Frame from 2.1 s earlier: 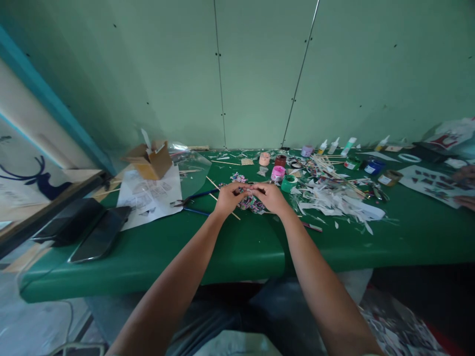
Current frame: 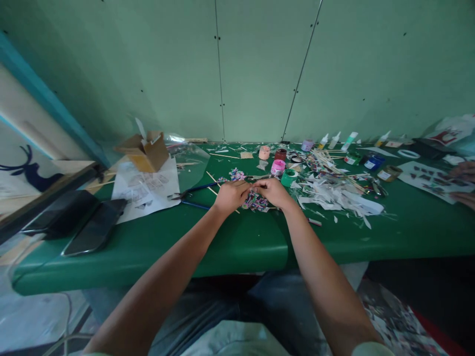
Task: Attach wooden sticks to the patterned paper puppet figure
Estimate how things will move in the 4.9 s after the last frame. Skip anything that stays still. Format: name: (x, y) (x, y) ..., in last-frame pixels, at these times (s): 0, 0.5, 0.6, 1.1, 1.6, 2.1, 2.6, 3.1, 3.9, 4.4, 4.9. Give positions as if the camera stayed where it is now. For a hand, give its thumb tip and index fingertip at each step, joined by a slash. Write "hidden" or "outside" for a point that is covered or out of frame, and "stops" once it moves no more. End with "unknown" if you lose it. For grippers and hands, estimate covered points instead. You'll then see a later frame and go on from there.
patterned paper puppet figure: (252, 196) (247, 195) (247, 194) (248, 191) (248, 191) (246, 191) (229, 194) (222, 189) stops
thin wooden stick: (215, 181) (215, 181) (215, 181) (215, 181) (215, 181) (215, 181) (215, 181) (215, 181) (215, 181) (209, 185) (211, 167)
thin wooden stick: (224, 200) (224, 200) (224, 200) (224, 200) (224, 200) (224, 200) (224, 200) (214, 198) (206, 202) stops
thin wooden stick: hidden hidden hidden hidden hidden hidden hidden (278, 207) (270, 196) (278, 198) (278, 198)
left hand: (249, 188)/(252, 189) (248, 186)/(251, 181) (248, 186)/(249, 178) (248, 185)/(248, 185) (247, 185)/(247, 183) (246, 185)/(247, 184) (220, 171)/(225, 172) (206, 187)/(209, 183) (207, 194)/(213, 183) (197, 190)/(198, 187) (190, 185)/(193, 181)
right hand: (252, 188)/(249, 191) (251, 185)/(248, 185) (252, 183)/(248, 183) (252, 183)/(249, 181) (254, 182)/(250, 179) (254, 184)/(251, 183) (253, 202)/(247, 195) (244, 211)/(239, 210) (262, 193)/(260, 194) (228, 186)/(230, 188) (218, 179)/(223, 183)

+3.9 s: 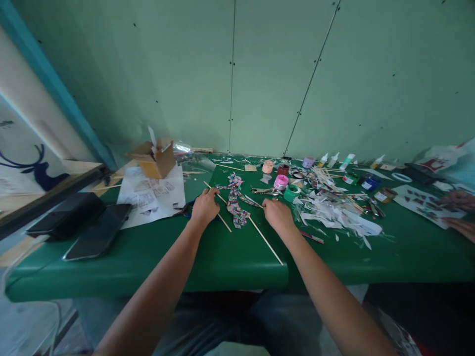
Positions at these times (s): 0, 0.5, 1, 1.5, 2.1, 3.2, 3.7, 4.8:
patterned paper puppet figure: (235, 200) (235, 200) (235, 200) (239, 202) (242, 197) (241, 196) (245, 198) (245, 197)
thin wooden stick: (220, 198) (221, 196) (223, 179) (246, 198) (259, 189) (238, 197) (256, 193) (251, 244)
thin wooden stick: (276, 211) (287, 214) stops
left hand: (213, 204)/(220, 193) (204, 199)/(204, 196) (198, 193)/(200, 190) (240, 207)/(243, 197) (235, 215)/(250, 215) (234, 212)/(237, 206) (234, 208)/(238, 204) (257, 241)/(255, 243)
right hand: (266, 207)/(264, 207) (235, 197)/(236, 199) (225, 190)/(229, 194) (256, 203)/(256, 200) (260, 204)/(252, 202) (251, 209)/(240, 207) (259, 203)/(251, 200) (306, 235)/(306, 228)

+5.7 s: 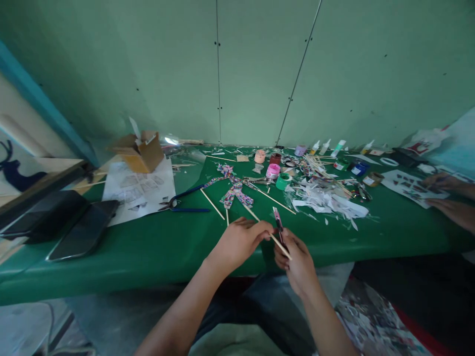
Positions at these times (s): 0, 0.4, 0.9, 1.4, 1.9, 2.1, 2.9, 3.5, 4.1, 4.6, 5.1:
thin wooden stick: (266, 231) (258, 221) (244, 231) (251, 237) (244, 236) stops
slim pink craft knife: (280, 227) (294, 226) (292, 226) (287, 234) (284, 244) (282, 244) (276, 239) (272, 236) stops
left hand: (268, 234)/(273, 234) (261, 230)/(263, 232) (240, 232)/(247, 230) (261, 232)/(261, 229) (256, 230)/(258, 232) stops
right hand: (283, 229)/(276, 235) (293, 230)/(285, 231) (293, 232)/(289, 226) (290, 243)/(285, 231) (288, 252)/(280, 237) (284, 251)/(276, 237) (282, 250)/(272, 234) (279, 248)/(269, 231) (279, 250)/(270, 234) stops

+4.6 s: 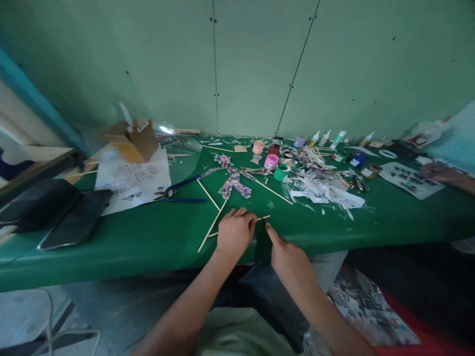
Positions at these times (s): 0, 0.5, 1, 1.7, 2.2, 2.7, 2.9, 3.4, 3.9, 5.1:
right hand: (276, 243)/(266, 225) (276, 242)/(266, 224) (277, 243)/(265, 224) (276, 242)/(265, 223) (277, 243)/(264, 224) (277, 242)/(264, 223) (276, 240)/(264, 223) (276, 241)/(264, 223) (269, 228)/(265, 221) (267, 227)/(262, 217)

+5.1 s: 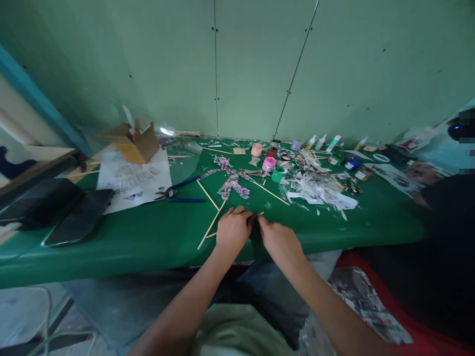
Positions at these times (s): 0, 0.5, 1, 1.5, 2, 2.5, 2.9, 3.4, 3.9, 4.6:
thin wooden stick: (235, 224) (236, 226) (235, 226) (234, 225) (234, 225) (235, 225) (227, 203) (192, 168) (188, 173) (181, 172)
thin wooden stick: (271, 192) (271, 192) (271, 192) (271, 192) (271, 192) (271, 192) (271, 192) (271, 192) (262, 193) (262, 197)
slim pink craft knife: (259, 220) (262, 223) (259, 221) (257, 220) (258, 219) (264, 221) (302, 196) (286, 191) (293, 202) (293, 202)
left hand: (252, 216)/(252, 218) (252, 219)/(254, 220) (252, 218)/(253, 219) (251, 218)/(252, 220) (250, 218)/(252, 220) (253, 216)/(253, 218) (244, 193)/(244, 194) (208, 158)/(208, 159) (201, 167)/(203, 167) (192, 167)/(197, 162)
right hand: (264, 227)/(260, 217) (266, 233)/(262, 221) (264, 231)/(261, 219) (265, 230)/(261, 219) (264, 230)/(261, 220) (266, 228)/(263, 220) (298, 200)/(301, 191) (287, 192)/(284, 189) (256, 180)/(254, 177) (191, 207)/(187, 183)

